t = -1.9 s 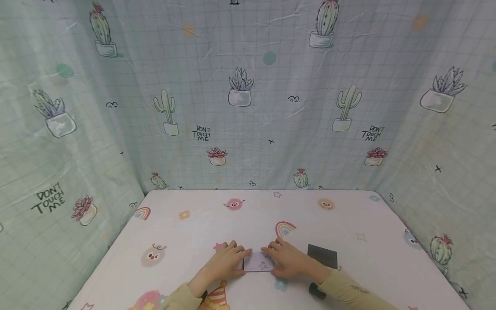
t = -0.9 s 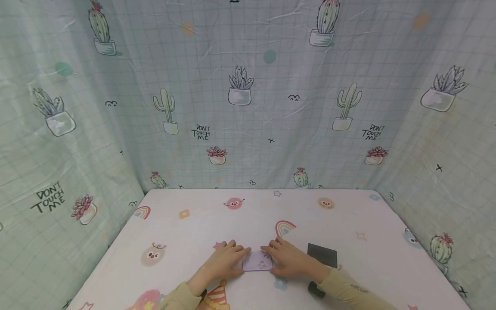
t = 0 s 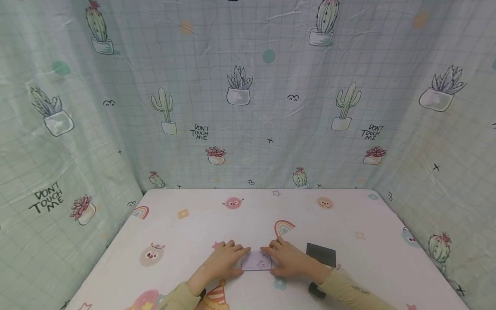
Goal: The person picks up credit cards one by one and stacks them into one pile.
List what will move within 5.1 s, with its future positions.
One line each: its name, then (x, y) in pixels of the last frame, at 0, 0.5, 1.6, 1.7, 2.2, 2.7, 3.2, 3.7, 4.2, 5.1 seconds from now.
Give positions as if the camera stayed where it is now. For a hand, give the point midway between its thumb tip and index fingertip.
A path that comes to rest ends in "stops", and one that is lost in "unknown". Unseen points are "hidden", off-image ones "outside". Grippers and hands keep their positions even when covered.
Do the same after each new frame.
left hand: (246, 262) (247, 262) (261, 260) (262, 260) (274, 264) (287, 264) (296, 262) (307, 262) (314, 261) (315, 259)
right hand: (264, 262) (268, 262) (287, 261) (288, 261) (299, 262) (307, 262) (315, 262) (322, 262) (326, 260) (326, 259)

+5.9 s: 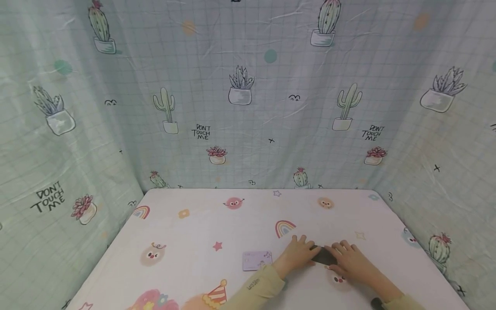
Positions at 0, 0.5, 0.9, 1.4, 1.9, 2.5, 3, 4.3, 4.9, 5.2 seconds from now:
black card: (324, 256) (324, 256) (325, 257) (325, 257) (325, 257) (323, 257) (320, 257) (308, 256) (304, 257) (302, 257)
left hand: (317, 258) (317, 257) (318, 257) (317, 256) (317, 255) (314, 257) (312, 258) (301, 256) (295, 257) (293, 258)
right hand: (326, 258) (326, 259) (326, 259) (326, 260) (327, 259) (326, 258) (324, 258) (313, 257) (307, 258) (306, 258)

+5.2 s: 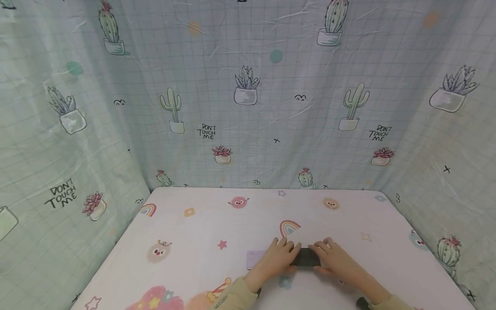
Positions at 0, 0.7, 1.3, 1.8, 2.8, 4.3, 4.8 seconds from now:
black card: (306, 257) (300, 257) (295, 257) (289, 258) (278, 259) (266, 259) (264, 259)
left hand: (298, 258) (292, 258) (287, 258) (282, 258) (270, 262) (258, 261) (255, 263)
right hand: (311, 258) (304, 259) (300, 259) (295, 259) (283, 260) (273, 259) (270, 261)

